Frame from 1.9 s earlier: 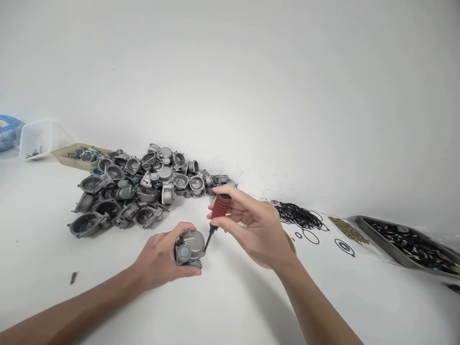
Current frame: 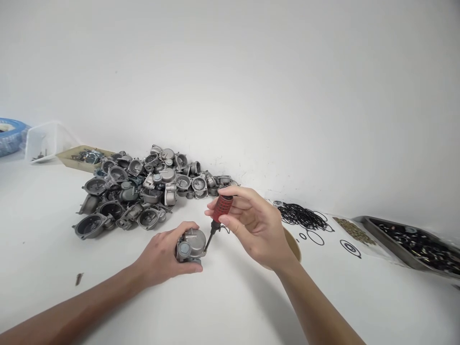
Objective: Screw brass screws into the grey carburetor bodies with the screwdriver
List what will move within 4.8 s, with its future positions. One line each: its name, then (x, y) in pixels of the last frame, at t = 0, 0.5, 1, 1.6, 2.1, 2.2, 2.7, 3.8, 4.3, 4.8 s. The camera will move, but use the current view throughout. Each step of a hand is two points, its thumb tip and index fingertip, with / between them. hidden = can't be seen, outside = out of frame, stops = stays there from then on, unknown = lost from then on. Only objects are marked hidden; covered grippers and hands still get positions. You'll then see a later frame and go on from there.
red-handled screwdriver: (218, 219) (220, 214) (235, 208) (231, 209) (229, 213) (224, 218) (217, 217) (220, 214) (218, 219) (218, 220)
grey carburetor body: (191, 246) (191, 245) (191, 246) (201, 259) (191, 245) (188, 243) stops
left hand: (198, 265)/(197, 232) (197, 261)/(195, 230) (187, 234)/(193, 229) (196, 243)/(198, 245) (187, 240)/(195, 223) (189, 241)/(197, 224) (190, 257)/(195, 227) (192, 255)/(189, 232) (193, 255)/(192, 238) (191, 254)/(190, 238)
right hand: (220, 216)/(218, 195) (217, 209)/(220, 190) (235, 203)/(243, 180) (231, 206)/(238, 183) (231, 208)/(242, 185) (227, 212)/(236, 187) (217, 213)/(224, 189) (221, 210)/(227, 188) (218, 211)/(223, 189) (215, 212)/(221, 189)

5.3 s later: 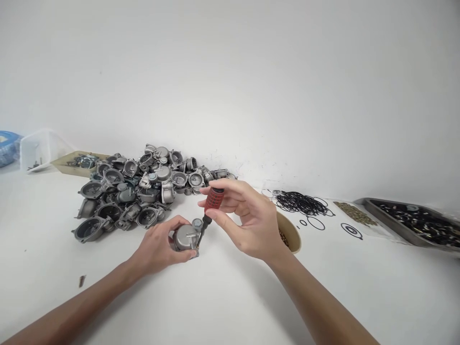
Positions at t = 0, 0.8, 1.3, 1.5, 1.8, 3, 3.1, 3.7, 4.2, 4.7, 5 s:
right hand: (209, 210)/(207, 186) (205, 216)/(197, 186) (210, 215)/(200, 186) (207, 214)/(201, 187) (206, 214)/(201, 187) (210, 211)/(200, 184) (212, 211)/(201, 184) (211, 213)/(199, 187) (209, 209)/(203, 186) (207, 209)/(201, 188) (210, 213)/(202, 190)

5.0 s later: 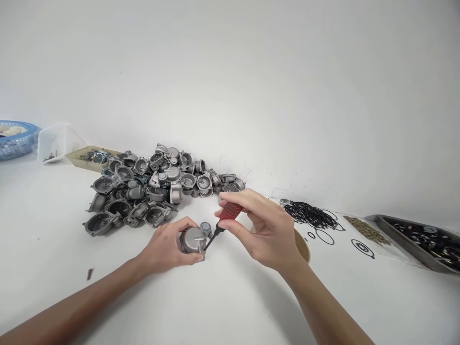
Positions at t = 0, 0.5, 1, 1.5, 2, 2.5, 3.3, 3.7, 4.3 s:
red-handled screwdriver: (223, 222) (220, 219) (223, 218) (224, 219) (221, 221) (226, 211) (231, 238) (228, 242) (229, 244)
grey carburetor body: (193, 241) (192, 241) (192, 241) (193, 241) (191, 237) (193, 238) (189, 236) (194, 248) (207, 258)
left hand: (200, 255)/(196, 236) (199, 256)/(195, 236) (200, 255)/(196, 235) (199, 253)/(195, 235) (199, 248)/(192, 234) (199, 247)/(195, 230) (193, 240)/(195, 226) (199, 264)/(201, 240) (207, 278)/(208, 242)
right hand: (222, 219)/(219, 196) (226, 218)/(219, 189) (224, 215)/(220, 191) (217, 213)/(222, 196) (221, 218)/(214, 195) (220, 204)/(227, 184) (238, 246)/(229, 246) (235, 247)/(227, 239) (213, 276)/(217, 234)

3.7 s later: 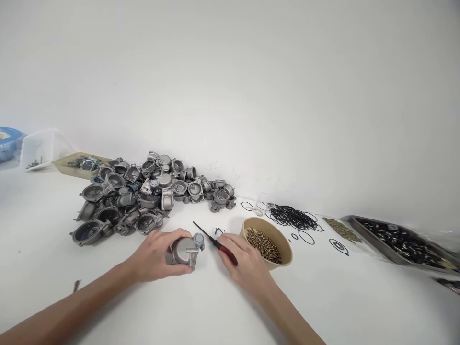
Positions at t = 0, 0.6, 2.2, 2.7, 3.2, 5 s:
grey carburetor body: (185, 252) (197, 261) (350, 247) (339, 247) (340, 247) hidden
left hand: (189, 267)/(191, 244) (197, 280)/(198, 245) (193, 260)/(180, 271) (192, 259)/(181, 271) (190, 259)/(181, 272) (60, 234)/(46, 224)
right hand: (224, 249)/(216, 242) (202, 278)/(207, 237) (334, 237)/(362, 238) (324, 238)/(349, 237) (326, 237)/(347, 236) (214, 279)/(226, 289)

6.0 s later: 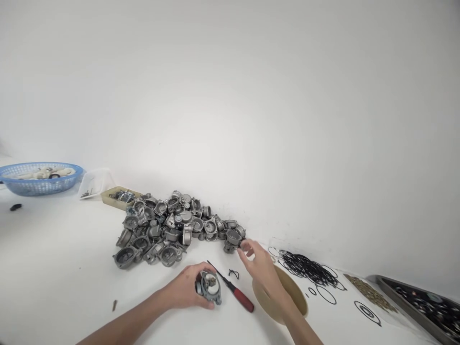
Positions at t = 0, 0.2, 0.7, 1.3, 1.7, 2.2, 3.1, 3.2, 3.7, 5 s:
red-handled screwdriver: (233, 288) (233, 288) (233, 288) (233, 288) (233, 288) (233, 288) (232, 288) (233, 288) (309, 281) (301, 277)
grey carburetor body: (208, 287) (207, 286) (207, 288) (206, 290) (203, 290) (205, 293) (204, 296) stops
grey carburetor bowl cover: (234, 237) (233, 237) (232, 237) (216, 260) (208, 275) (207, 284) (207, 287) stops
left hand: (213, 315)/(214, 273) (212, 315)/(211, 269) (208, 293)/(202, 280) (207, 308)/(203, 273) (206, 307)/(206, 265) (205, 307)/(204, 268) (205, 306)/(203, 264) (204, 305)/(203, 263) (204, 305)/(202, 264) (200, 306)/(204, 266)
right hand: (239, 247)/(239, 249) (233, 236)/(238, 228) (230, 234)/(234, 230) (225, 278)/(210, 271) (207, 295)/(200, 292) (263, 276)/(253, 268) (244, 305)/(230, 291) (245, 302)/(233, 291) (318, 279)/(317, 274) (308, 274)/(311, 271)

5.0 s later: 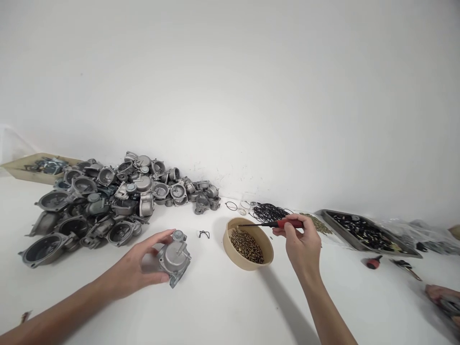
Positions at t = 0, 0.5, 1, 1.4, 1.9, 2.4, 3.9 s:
red-handled screwdriver: (275, 224) (268, 234) (229, 256) (230, 255) (235, 254) (240, 246) (269, 228)
small brass screw: (237, 228) (216, 239) (173, 272) (172, 274) (166, 260) (161, 253) hidden
left hand: (166, 274)/(172, 231) (169, 274)/(172, 225) (170, 270)/(175, 258) (172, 273)/(175, 266) (165, 258)/(169, 257) (162, 256)/(162, 255) (162, 257)/(164, 256)
right hand: (283, 220)/(286, 218) (283, 230)/(283, 224) (253, 252)/(249, 246) (253, 250)/(248, 246) (257, 251)/(254, 246) (259, 243)/(258, 240) (279, 224)/(278, 220)

